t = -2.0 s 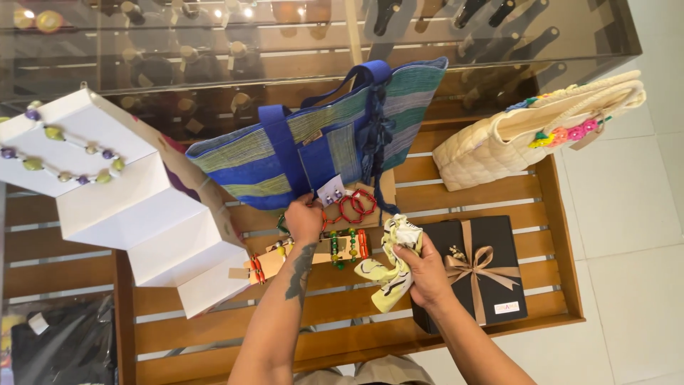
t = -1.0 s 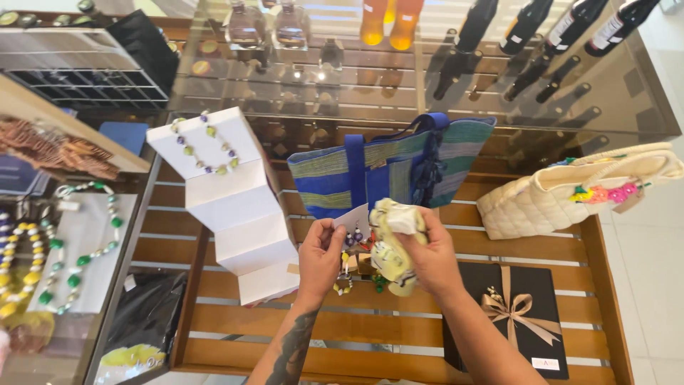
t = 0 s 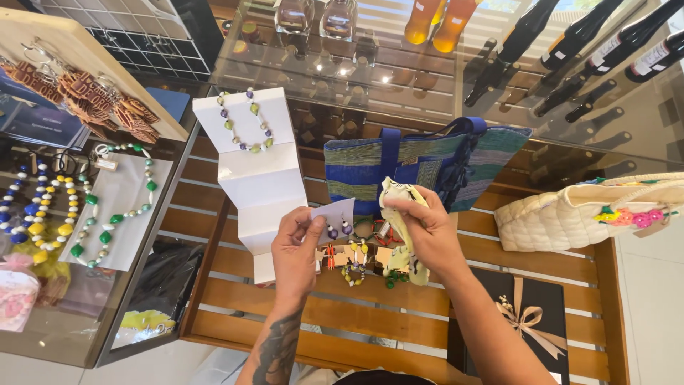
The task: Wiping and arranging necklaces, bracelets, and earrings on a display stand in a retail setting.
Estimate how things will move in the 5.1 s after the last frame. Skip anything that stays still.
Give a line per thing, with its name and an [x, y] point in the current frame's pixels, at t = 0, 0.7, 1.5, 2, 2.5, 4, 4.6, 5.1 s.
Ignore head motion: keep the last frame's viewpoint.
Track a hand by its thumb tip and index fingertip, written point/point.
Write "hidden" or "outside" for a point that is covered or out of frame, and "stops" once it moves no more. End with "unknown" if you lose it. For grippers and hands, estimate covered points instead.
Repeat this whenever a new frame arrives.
yellow patterned cloth: [402, 227] [362, 248] [285, 184] [290, 166] [291, 166] [286, 165] [286, 165] [278, 173]
lilac card with purple earrings: [335, 219] [318, 219] [250, 166] [245, 133] stops
left hand: [319, 222]/[317, 214] [303, 222]/[303, 217] [237, 169]/[236, 163] [230, 133]/[229, 128] [230, 135]/[229, 131] [237, 137]/[234, 135] [239, 142]/[219, 136] [234, 145]/[222, 136]
right hand: [402, 214]/[388, 202] [359, 237]/[355, 211] [268, 162]/[272, 153] [270, 141]/[267, 132] [273, 143]/[271, 128] [272, 145]/[265, 129] [270, 145]/[267, 130] [259, 153]/[252, 136]

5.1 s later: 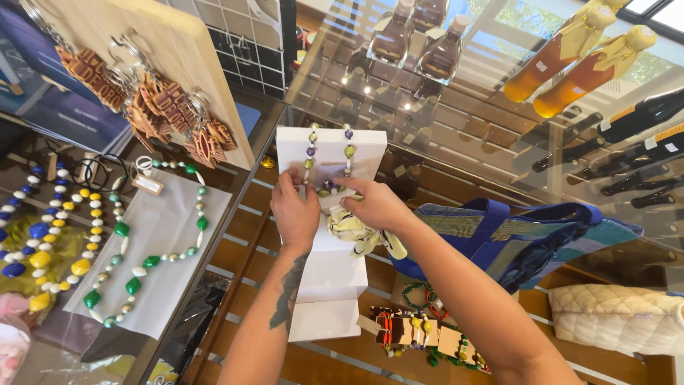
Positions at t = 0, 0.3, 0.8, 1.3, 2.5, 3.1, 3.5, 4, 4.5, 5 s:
yellow patterned cloth: [361, 231] [359, 231] [367, 237] [365, 237] [360, 213] [348, 219] [347, 214] [347, 216] [357, 233] [355, 239]
left hand: [310, 185]/[297, 173] [312, 187]/[300, 168] [322, 176]/[327, 166] [322, 170]/[324, 168] [300, 207]/[305, 195] [316, 179]/[324, 162] [319, 171]/[326, 166] [313, 184]/[322, 178] [314, 195]/[311, 184] [332, 186]/[323, 185]
right hand: [343, 203]/[335, 180] [343, 204]/[337, 186] [356, 209]/[360, 189] [355, 212]/[359, 195] [360, 192]/[367, 185] [354, 211]/[350, 202] [351, 213]/[350, 203] [352, 214]/[347, 204] [351, 215]/[347, 191] [338, 215]/[339, 179]

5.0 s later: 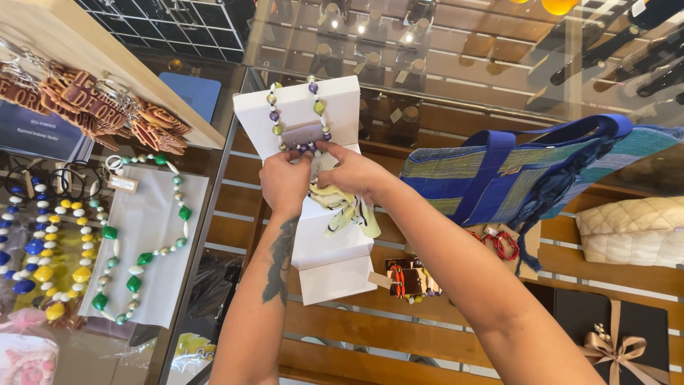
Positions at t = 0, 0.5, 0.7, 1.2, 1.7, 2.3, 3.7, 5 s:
yellow patterned cloth: [344, 205] [343, 201] [344, 201] [349, 220] [351, 220] [349, 227] [342, 177] [308, 233]
left hand: [310, 153]/[301, 154] [306, 157]/[298, 158] [300, 153]/[292, 149] [288, 148]/[297, 139] [284, 145]/[293, 137] [286, 145]/[292, 124] [273, 216]/[260, 198] [304, 252]/[299, 235]
right hand: [320, 184]/[318, 144] [322, 180]/[319, 151] [325, 182]/[323, 152] [330, 204]/[326, 174] [333, 205]/[329, 179] [329, 212]/[323, 196] [348, 176]/[343, 148] [335, 247]/[317, 216]

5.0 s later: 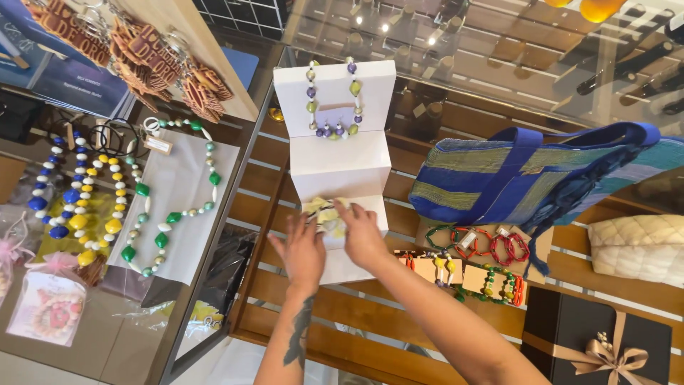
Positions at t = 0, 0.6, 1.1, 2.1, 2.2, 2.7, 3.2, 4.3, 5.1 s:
yellow patterned cloth: [326, 216] [427, 257] [514, 383] [562, 319] [559, 321] [543, 333] [536, 334] [512, 360] [535, 365]
green beaded bracelets: [497, 287] [497, 287] [497, 287] [497, 287] [497, 287] [497, 287] [497, 287] [500, 289] [523, 291]
left hand: [320, 235]/[316, 218] [259, 286]/[309, 238] [402, 289]/[466, 269] [418, 275]/[416, 273] [418, 279]/[416, 278] [455, 299]/[452, 294] [460, 298]/[458, 292] [494, 309]/[481, 301] [506, 296]/[502, 295]
right hand: [352, 233]/[337, 200] [424, 281]/[437, 237] outside [573, 295]/[557, 297] [564, 297]/[554, 299] [540, 315]/[523, 295] [528, 309]/[514, 299] [505, 339]/[491, 309] [527, 345]/[507, 314]

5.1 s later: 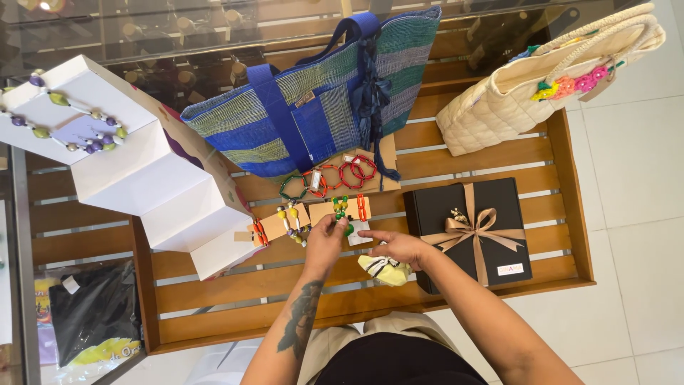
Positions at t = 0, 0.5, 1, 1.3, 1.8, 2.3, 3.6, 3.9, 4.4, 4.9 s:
yellow patterned cloth: [385, 269] [400, 268] [392, 252] [386, 257] [377, 267] [353, 276] [322, 222] stops
green beaded bracelets: [342, 211] [340, 211] [335, 210] [330, 211] [328, 215] [318, 231] stops
left hand: [344, 220]/[346, 220] [342, 215]/[345, 215] [340, 228]/[335, 226] [340, 230]/[332, 226] [335, 238]/[327, 228] [296, 259]/[293, 255] [264, 245]/[266, 239] [259, 246]/[260, 241] [256, 246]/[258, 240] [256, 241]/[256, 234]
right hand: [370, 255]/[357, 235] [385, 256]/[374, 241] [380, 234]/[369, 223] [374, 241]/[365, 232] [364, 251]/[354, 242] [337, 260]/[330, 255] [311, 209]/[305, 211] stops

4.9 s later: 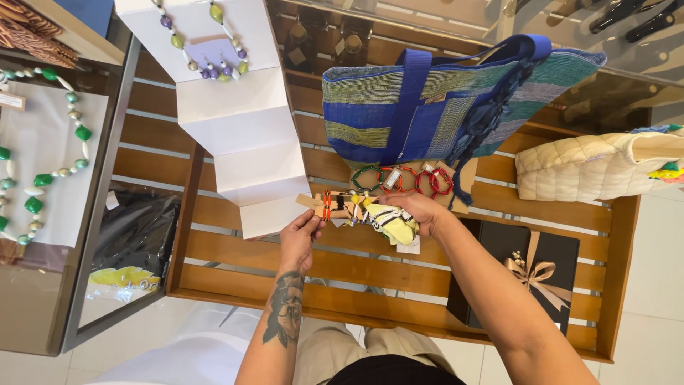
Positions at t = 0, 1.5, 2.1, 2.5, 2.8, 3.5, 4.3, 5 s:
yellow patterned cloth: [391, 222] [389, 216] [388, 217] [389, 219] [391, 218] [392, 209] [304, 130] [259, 132]
cardboard holder with orange and purple-green bracelets: [344, 206] [341, 197] [343, 202] [343, 202] [344, 200] [333, 195] [218, 133] [186, 135]
blue card with yellow earrings: hidden [317, 222] [318, 232] [317, 231] [318, 227] [301, 224] [186, 164] [159, 167]
left hand: [316, 218]/[314, 211] [311, 229]/[311, 223] [306, 217]/[309, 215] [303, 217]/[306, 215] [302, 214]/[304, 212] [281, 211]/[286, 206] [146, 150]/[149, 146] [124, 158]/[126, 157]
right hand: [385, 202]/[374, 202] [380, 196]/[373, 199] [381, 197]/[373, 201] [383, 201]/[373, 200] [384, 199]/[373, 198] [382, 183]/[367, 186] [287, 100]/[276, 113] [242, 109]/[242, 120]

